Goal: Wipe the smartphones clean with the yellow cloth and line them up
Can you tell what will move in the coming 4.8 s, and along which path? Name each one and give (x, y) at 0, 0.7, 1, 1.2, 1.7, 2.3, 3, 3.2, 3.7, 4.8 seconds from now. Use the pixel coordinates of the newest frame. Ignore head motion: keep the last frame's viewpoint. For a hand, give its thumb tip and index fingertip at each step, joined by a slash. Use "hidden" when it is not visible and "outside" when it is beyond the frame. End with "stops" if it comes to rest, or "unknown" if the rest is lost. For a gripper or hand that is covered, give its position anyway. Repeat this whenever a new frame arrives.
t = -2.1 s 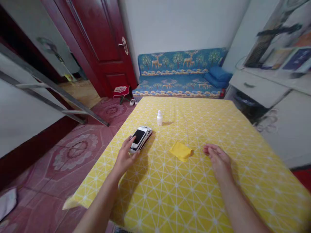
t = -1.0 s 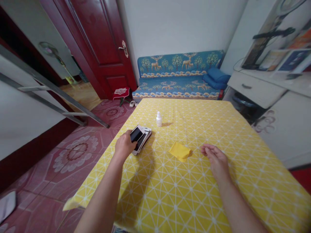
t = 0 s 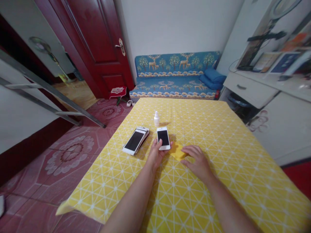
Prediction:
small white smartphone: (163, 138) (168, 140) (170, 141) (168, 142) (165, 142) stops
yellow cloth: (178, 151) (189, 145) (196, 147) (187, 145) (173, 145) (166, 147) (170, 146) stops
small white spray bottle: (156, 119) (156, 119) (156, 119) (156, 119) (156, 119) (157, 119) (188, 160) (195, 159) (209, 162) (184, 119)
left hand: (163, 140)/(164, 137) (162, 139)/(168, 137) (166, 142)/(172, 140) (166, 141)/(170, 142) (164, 142)/(174, 143) (166, 144)/(167, 144) (167, 147)/(170, 140) (165, 144)/(169, 140) (163, 142)/(170, 140) (162, 142)/(169, 140)
right hand: (181, 160)/(181, 152) (189, 142)/(188, 142) (198, 144)/(197, 143) (189, 143)/(188, 141) (174, 144)/(171, 143) (152, 122)/(156, 118) (184, 155)/(184, 139) (191, 158)/(194, 137) (198, 164)/(204, 148) (178, 119)/(182, 112)

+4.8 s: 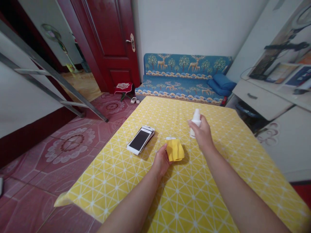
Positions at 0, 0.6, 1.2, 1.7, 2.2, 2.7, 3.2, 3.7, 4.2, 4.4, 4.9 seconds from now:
small white smartphone: (172, 146) (171, 145) (173, 147) (176, 146) (180, 144) (176, 145) (184, 150) (190, 153) (190, 154) stops
yellow cloth: (175, 150) (175, 149) (197, 151) (198, 152) (200, 152) (199, 152) (202, 151) (201, 152) (197, 156) (195, 159) (210, 150)
small white spray bottle: (195, 123) (167, 121) stops
left hand: (168, 143)/(175, 143) (170, 145)/(171, 143) (177, 150)/(170, 138) (180, 156)/(167, 138) (178, 149)/(172, 145) (181, 150)/(184, 149) (179, 146)/(188, 151) (189, 153)/(194, 151) (192, 155)/(195, 151) (191, 155)/(196, 152) (189, 154)/(194, 160)
right hand: (188, 123)/(193, 116) (165, 124)/(169, 121) (195, 151)/(195, 149) (198, 150)/(198, 150) (201, 150)/(199, 153) (200, 151)/(197, 151) (202, 150)/(200, 150) (200, 152)/(196, 151) (197, 155)/(193, 152) (195, 158)/(192, 154) (211, 151)/(207, 149)

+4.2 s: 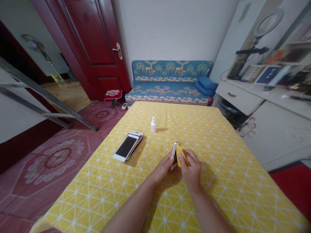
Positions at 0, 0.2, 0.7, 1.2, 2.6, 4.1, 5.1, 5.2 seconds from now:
yellow cloth: (181, 156) (179, 159) (192, 149) (180, 148) (177, 150) (173, 156) (185, 150) (183, 150)
left hand: (175, 156)/(180, 151) (175, 156)/(181, 152) (173, 155)/(179, 160) (174, 157)/(181, 159) (169, 152)/(181, 158) (167, 150)/(176, 154) (169, 154)/(181, 158) (168, 154)/(179, 157)
right hand: (181, 155)/(177, 152) (178, 158)/(176, 155) (193, 149)/(190, 148) (188, 153)/(179, 144) (183, 154)/(176, 147) (180, 161)/(171, 156) (188, 152)/(183, 146) (188, 154)/(182, 147)

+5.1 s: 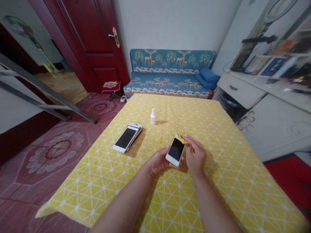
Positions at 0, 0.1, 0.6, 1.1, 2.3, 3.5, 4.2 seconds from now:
small white smartphone: (176, 150) (174, 149) (163, 137) (161, 136) (160, 137) (177, 151) (171, 151)
yellow cloth: (185, 141) (183, 141) (177, 147) (170, 150) (194, 143) (195, 143) (187, 144)
left hand: (169, 145)/(181, 149) (168, 145)/(178, 148) (162, 140)/(166, 138) (165, 142)/(163, 134) (164, 141)/(162, 140) (174, 153)/(176, 141) (167, 141)/(176, 144)
right hand: (188, 143)/(183, 137) (188, 145)/(182, 138) (183, 149)/(178, 143) (176, 155)/(169, 148) (196, 142)/(196, 141) (194, 143)/(193, 138) (189, 147)/(187, 139)

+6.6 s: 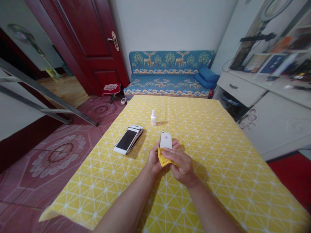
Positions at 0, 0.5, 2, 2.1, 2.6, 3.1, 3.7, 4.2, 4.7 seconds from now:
small white smartphone: (166, 144) (168, 147) (166, 144) (165, 143) (161, 140) (167, 142) (173, 152) (167, 149) (172, 152)
yellow cloth: (164, 158) (192, 145) (184, 144) (184, 145) (185, 148) (180, 148) (182, 145) (190, 144) (184, 144)
left hand: (162, 141)/(176, 142) (164, 142)/(174, 143) (169, 145)/(164, 137) (168, 145)/(163, 137) (162, 140)/(161, 137) (167, 144)/(168, 141) (174, 148)/(178, 143) (169, 146)/(171, 147) (171, 145)/(180, 150)
right hand: (172, 162)/(163, 155) (194, 142)/(193, 141) (185, 143)/(183, 140) (183, 144)/(182, 140) (189, 145)/(189, 142) (181, 151)/(179, 143) (187, 151)/(183, 142) (193, 141)/(194, 140) (185, 146)/(182, 139)

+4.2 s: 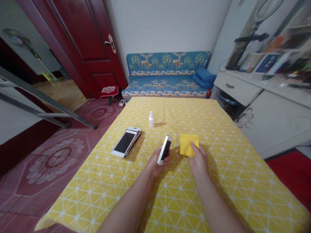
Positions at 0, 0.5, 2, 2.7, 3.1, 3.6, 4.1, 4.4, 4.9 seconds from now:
small white smartphone: (165, 150) (171, 154) (161, 145) (170, 158) (166, 151) (161, 142) (157, 142) (158, 141) (165, 144)
yellow cloth: (189, 144) (182, 145) (158, 161) (173, 145) (167, 150) (186, 146) (171, 149) (176, 151) (179, 148)
left hand: (167, 147)/(169, 148) (169, 147)/(178, 151) (155, 141)/(171, 142) (168, 147)/(177, 151) (160, 143)/(167, 144) (156, 139)/(161, 138) (162, 144)/(154, 135) (158, 141)/(157, 137) (165, 145)/(167, 146)
right hand: (191, 142)/(192, 140) (183, 147)/(180, 140) (168, 164)/(157, 159) (181, 150)/(173, 141) (176, 156)/(166, 149) (187, 145)/(186, 141) (176, 153)/(169, 146) (181, 150)/(179, 146) (181, 152)/(179, 144)

